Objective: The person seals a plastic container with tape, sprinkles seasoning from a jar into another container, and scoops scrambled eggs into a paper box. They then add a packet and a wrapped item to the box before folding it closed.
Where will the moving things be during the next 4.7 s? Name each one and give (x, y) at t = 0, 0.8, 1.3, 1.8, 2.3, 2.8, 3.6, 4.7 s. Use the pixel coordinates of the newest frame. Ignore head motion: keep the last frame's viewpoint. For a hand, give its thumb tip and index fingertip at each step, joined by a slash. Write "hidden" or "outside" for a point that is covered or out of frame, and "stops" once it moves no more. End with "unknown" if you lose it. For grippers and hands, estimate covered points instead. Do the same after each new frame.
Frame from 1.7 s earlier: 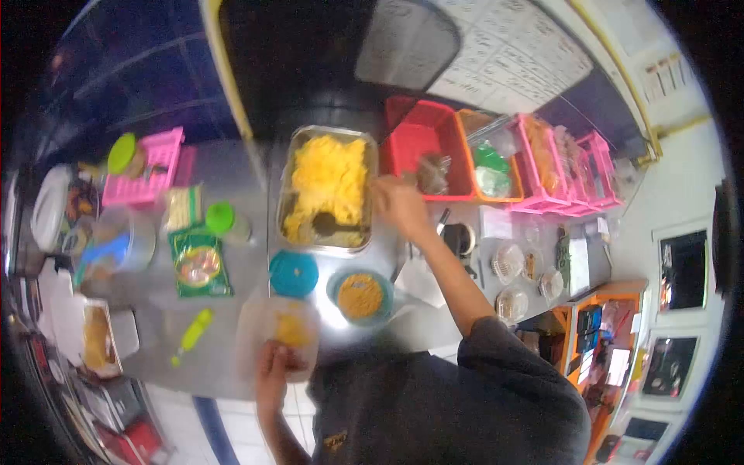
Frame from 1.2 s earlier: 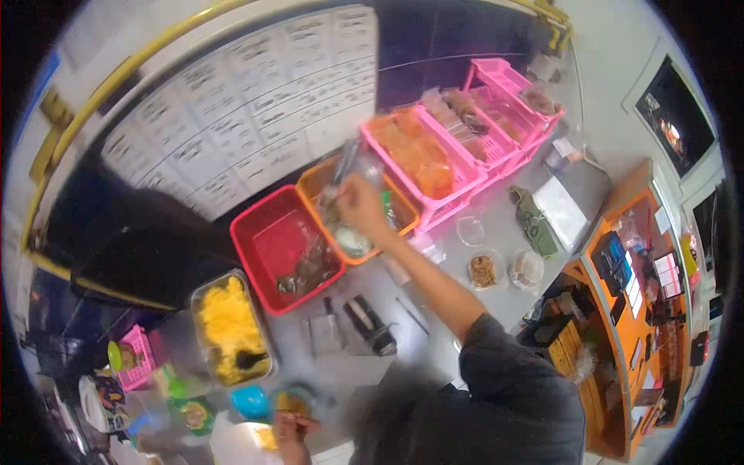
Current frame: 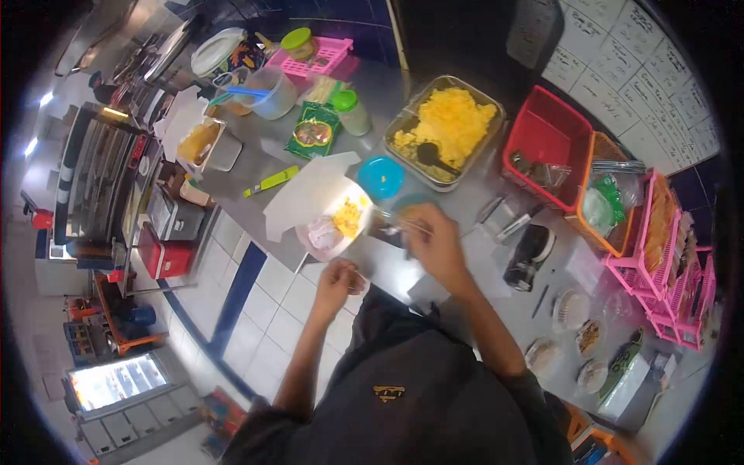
printed paper meal box: (329, 217) (331, 245) (327, 249) (347, 247) (364, 245) (367, 239) (361, 243) (362, 254)
teal tub of fried crumbs: (412, 209) (412, 209) (410, 199) (332, 169) stops
small clear packet of dark garnish: (388, 226) (300, 241) (300, 241) (300, 241) (300, 241) (300, 241) (300, 241) hidden
left hand: (350, 263)/(356, 265) (294, 247)/(298, 238) (294, 241)/(296, 238) (314, 233)/(314, 232) (341, 207)/(347, 192) (340, 187)/(349, 182) (353, 192)/(357, 189) (331, 227)/(337, 227)
right hand: (409, 220)/(414, 216) (380, 242)/(389, 245) (433, 213)/(433, 221) (359, 172)/(363, 169) (430, 247)/(436, 237) (415, 221)/(415, 216) (409, 216)/(413, 214) (403, 261)/(408, 257)

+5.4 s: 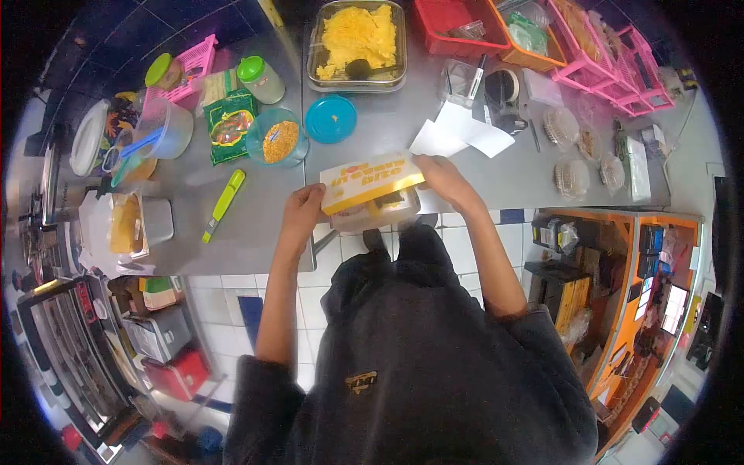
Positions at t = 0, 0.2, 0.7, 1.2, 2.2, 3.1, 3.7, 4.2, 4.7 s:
printed paper meal box: (371, 192) (371, 190) (374, 191) (376, 188) (380, 182) (380, 170) (381, 169) (375, 167) (357, 182)
printed paper meal box: hidden hidden hidden hidden hidden hidden hidden (89, 251) (111, 241)
left hand: (320, 182)/(330, 188) (325, 186)/(333, 190) (354, 215)/(358, 168) (356, 218)/(380, 182) (375, 211)/(392, 178) (388, 195)/(390, 158) (384, 198)/(387, 159) (372, 209)/(351, 160) (140, 266)/(136, 268)
right hand: (415, 155)/(413, 165) (416, 165)/(409, 171) (414, 203)/(419, 187) (417, 197)/(421, 183) (519, 107)/(514, 111) (404, 182)/(402, 189) (397, 193)/(397, 193) (390, 196)/(379, 171) (359, 205)/(329, 151)

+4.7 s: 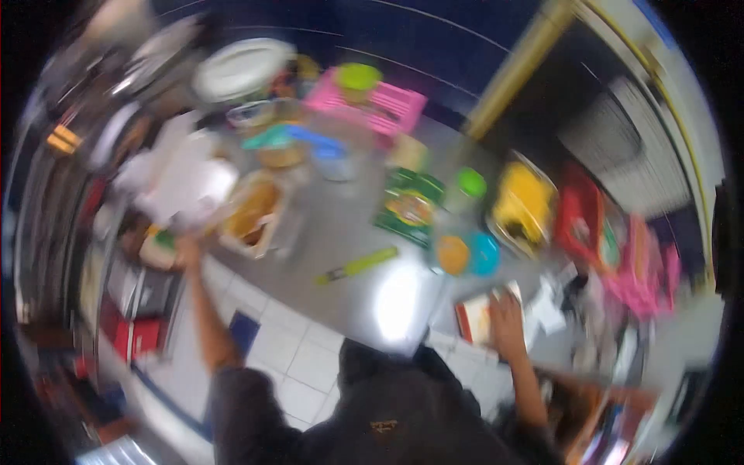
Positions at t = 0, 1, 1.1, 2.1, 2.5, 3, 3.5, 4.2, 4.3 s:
printed paper meal box: (486, 316) (497, 306) stops
printed paper meal box: (186, 184) (219, 309) (242, 322) (418, 303) stops
black scoop: (518, 232) (518, 232) (518, 232) (520, 232) (503, 228) (511, 217) (521, 215) (526, 235) (526, 238)
left hand: (195, 232)/(189, 229) (228, 347)/(217, 339) (262, 362)/(249, 354) (431, 339)/(417, 332) (524, 250)/(519, 244) (519, 238)/(526, 250) stops
right hand: (484, 334)/(495, 292) (544, 267)/(551, 258) (546, 281)/(550, 271) (556, 261)/(555, 257) (531, 235)/(530, 231) (529, 234)/(527, 223) (528, 227)/(526, 209) (541, 243)/(537, 229) (541, 245)/(538, 232)

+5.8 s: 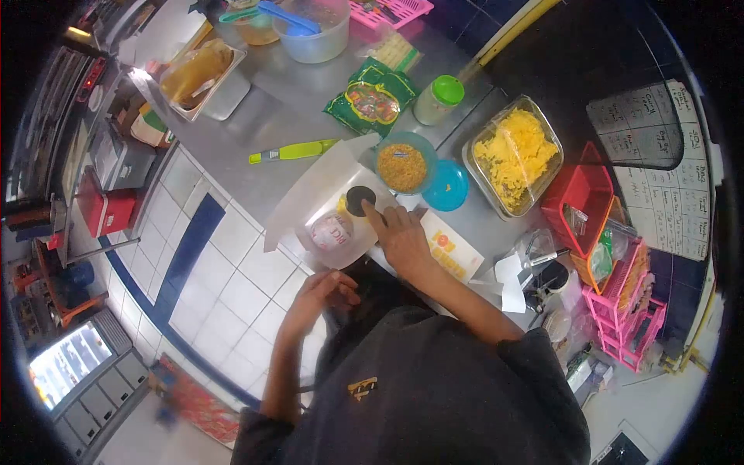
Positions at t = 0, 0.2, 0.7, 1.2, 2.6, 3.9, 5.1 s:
printed paper meal box: (337, 213) (337, 213) (337, 213) (337, 213) (337, 213) (329, 255) (352, 243)
black scoop: (363, 202) (366, 201) (420, 200) (516, 187) stops
small clear packet of dark garnish: hidden hidden hidden (589, 226) (651, 311) (362, 252) (362, 252)
left hand: (338, 271)/(354, 284) (333, 265)/(349, 281) (337, 262)/(347, 278) (386, 280)/(388, 291) (502, 310)/(501, 318) (280, 267)/(282, 249) (322, 185)/(325, 181)
right hand: (385, 231)/(371, 198) (388, 230)/(375, 198) (432, 229)/(440, 201) (588, 216)/(587, 218) (648, 309)/(652, 308) (409, 275)/(423, 264) (412, 209)/(409, 205)

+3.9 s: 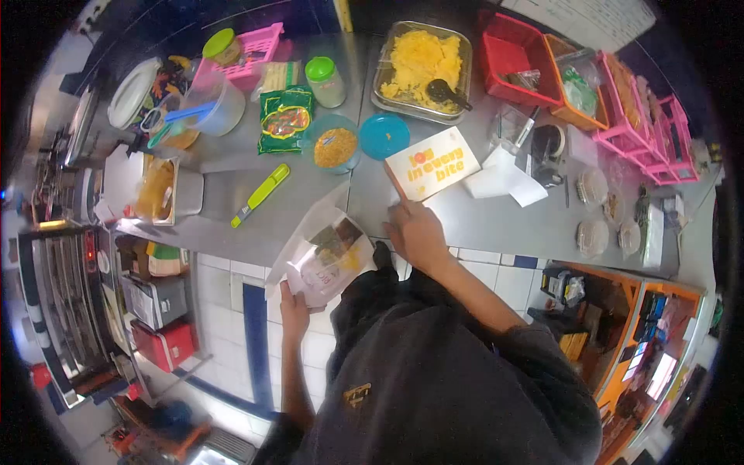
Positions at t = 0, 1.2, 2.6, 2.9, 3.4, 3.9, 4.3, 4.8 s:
printed paper meal box: (328, 256) (323, 227) (335, 238) (336, 241) (337, 241) (345, 228) (343, 228) (346, 221)
left hand: (298, 290)/(293, 275) (269, 201)/(274, 198) (286, 231)/(291, 230) (295, 244)/(297, 231) (317, 265)/(314, 225) (330, 260)/(332, 221) (332, 261)/(337, 225) (347, 252)/(354, 219)
right hand: (390, 225)/(396, 208) (339, 168)/(341, 169) (368, 207)/(376, 215) (369, 219)/(370, 214) (377, 245)/(382, 235) (375, 239)/(384, 217) (385, 240)/(381, 216) (523, 189)/(527, 185)

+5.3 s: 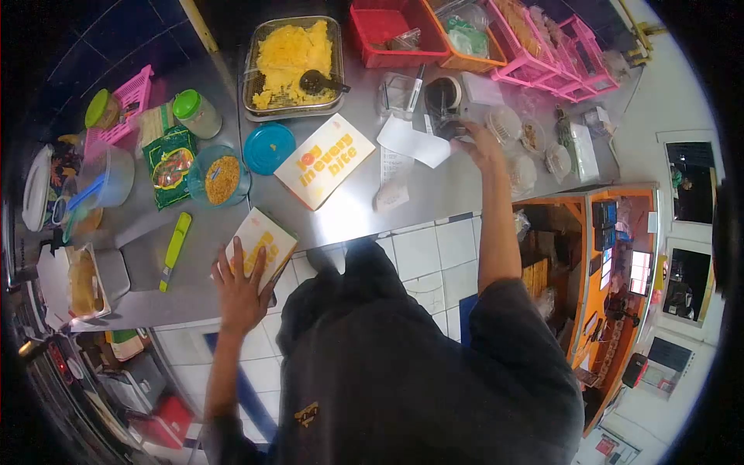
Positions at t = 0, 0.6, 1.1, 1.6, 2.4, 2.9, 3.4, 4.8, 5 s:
printed paper meal box: (259, 246) (260, 245) (262, 244) (259, 244) (332, 155) (321, 158) stops
open paper meal box with rice: hidden hidden hidden hidden (62, 281) (62, 281) (69, 272) (220, 262) (219, 260)
right hand: (465, 123)/(459, 121) (441, 150)/(433, 156) (274, 270)/(280, 272) (299, 246)/(303, 238) (394, 197)/(400, 194) (289, 273)/(301, 266) (312, 290)/(334, 281) (290, 71)/(288, 68) (289, 66)/(290, 64)

